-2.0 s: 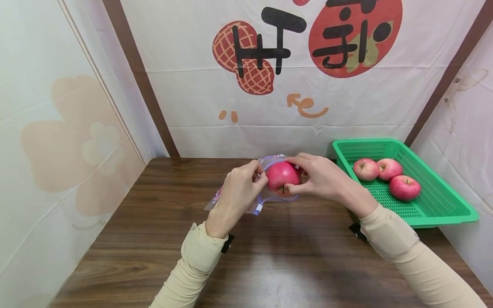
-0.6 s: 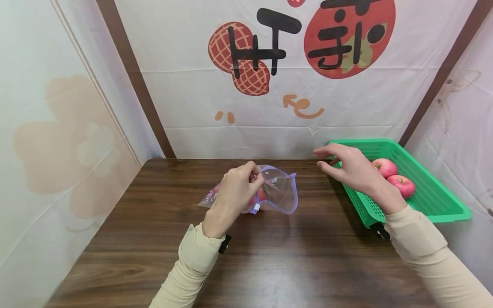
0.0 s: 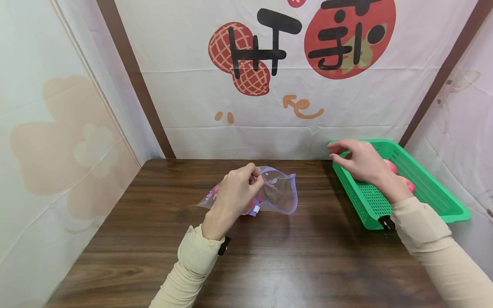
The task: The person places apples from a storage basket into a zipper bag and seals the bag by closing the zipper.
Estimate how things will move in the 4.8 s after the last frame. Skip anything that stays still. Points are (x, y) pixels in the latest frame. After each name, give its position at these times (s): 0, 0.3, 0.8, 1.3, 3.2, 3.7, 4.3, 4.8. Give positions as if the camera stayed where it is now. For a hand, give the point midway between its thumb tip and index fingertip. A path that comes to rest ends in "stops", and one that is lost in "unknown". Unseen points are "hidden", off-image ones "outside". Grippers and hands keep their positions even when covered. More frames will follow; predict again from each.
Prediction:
deep red apple: (408, 186) (408, 186) (408, 186) (408, 186) hidden hidden (398, 191) (396, 188)
right hand: (319, 153) (328, 149) (339, 149) (355, 153) unknown

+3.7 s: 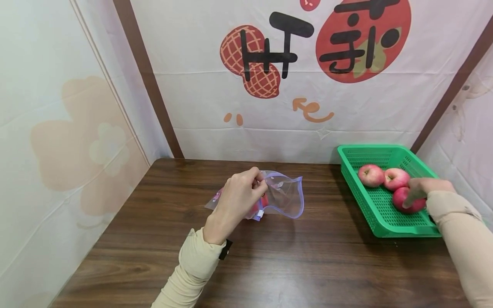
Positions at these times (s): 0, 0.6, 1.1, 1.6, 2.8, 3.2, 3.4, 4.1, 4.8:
deep red apple: hidden (409, 198) (408, 194) (396, 181) (374, 159) (362, 157) (355, 158) (331, 164) (307, 174)

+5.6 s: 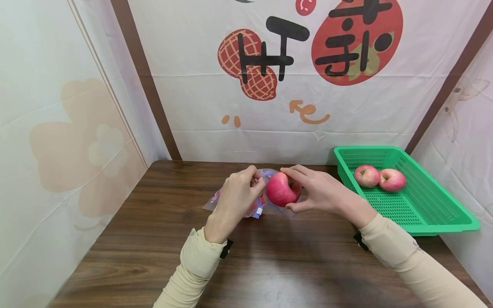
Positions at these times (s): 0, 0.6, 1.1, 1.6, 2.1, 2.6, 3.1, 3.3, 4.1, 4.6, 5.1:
deep red apple: (283, 189) (272, 211) stops
right hand: (274, 189) (286, 175) (305, 166) (318, 158) (333, 154) (344, 155) (348, 160) (350, 162) (357, 174) unknown

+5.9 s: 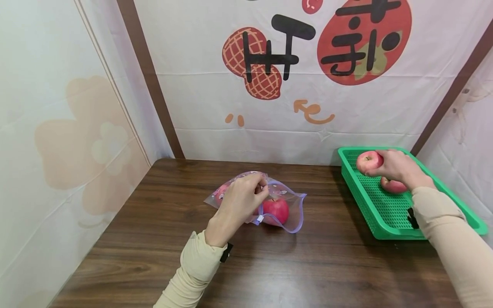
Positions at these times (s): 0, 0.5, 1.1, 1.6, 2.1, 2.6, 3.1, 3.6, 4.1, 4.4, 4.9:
pale pink apple: (370, 163) (360, 157) (344, 155) (329, 161) (313, 171) (297, 182) (286, 194) (270, 209) (254, 222) stops
right hand: (358, 166) (349, 156) (334, 155) (321, 163) (307, 172) (290, 185) (278, 195) (267, 196) (296, 174) (313, 163) (325, 157)

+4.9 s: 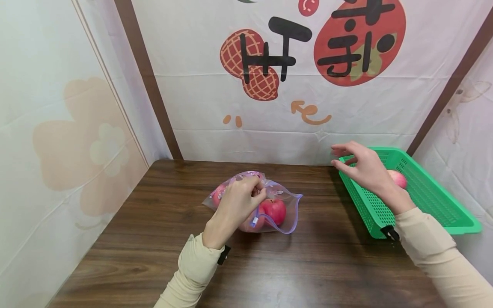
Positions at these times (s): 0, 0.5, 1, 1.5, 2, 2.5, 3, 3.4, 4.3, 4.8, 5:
pink-red apple: (397, 180) (397, 180) (397, 180) (397, 180) (397, 180) (397, 180) (385, 181) (384, 182) (382, 172) (381, 164) (380, 163)
right hand: (322, 156) (336, 149) (352, 147) (361, 146) (368, 156) (373, 168) (376, 178) (379, 187) unknown

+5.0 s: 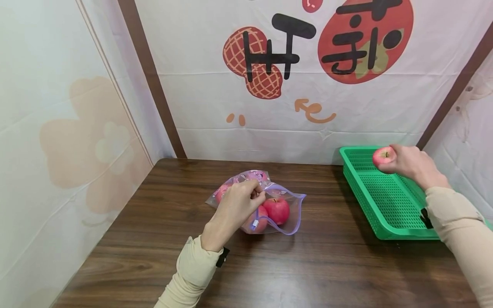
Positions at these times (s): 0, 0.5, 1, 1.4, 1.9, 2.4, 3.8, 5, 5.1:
pink-red apple: (385, 159) (378, 156) (370, 156) (363, 157) (344, 162) (323, 172) (276, 206) stops
left hand: (250, 195) (250, 196) (250, 197) (251, 197) (252, 196) (251, 196) (250, 188) (260, 198) (260, 198)
right hand: (373, 161) (366, 158) (356, 159) (349, 159) (331, 163) (311, 171) (267, 202) (266, 220) (265, 220)

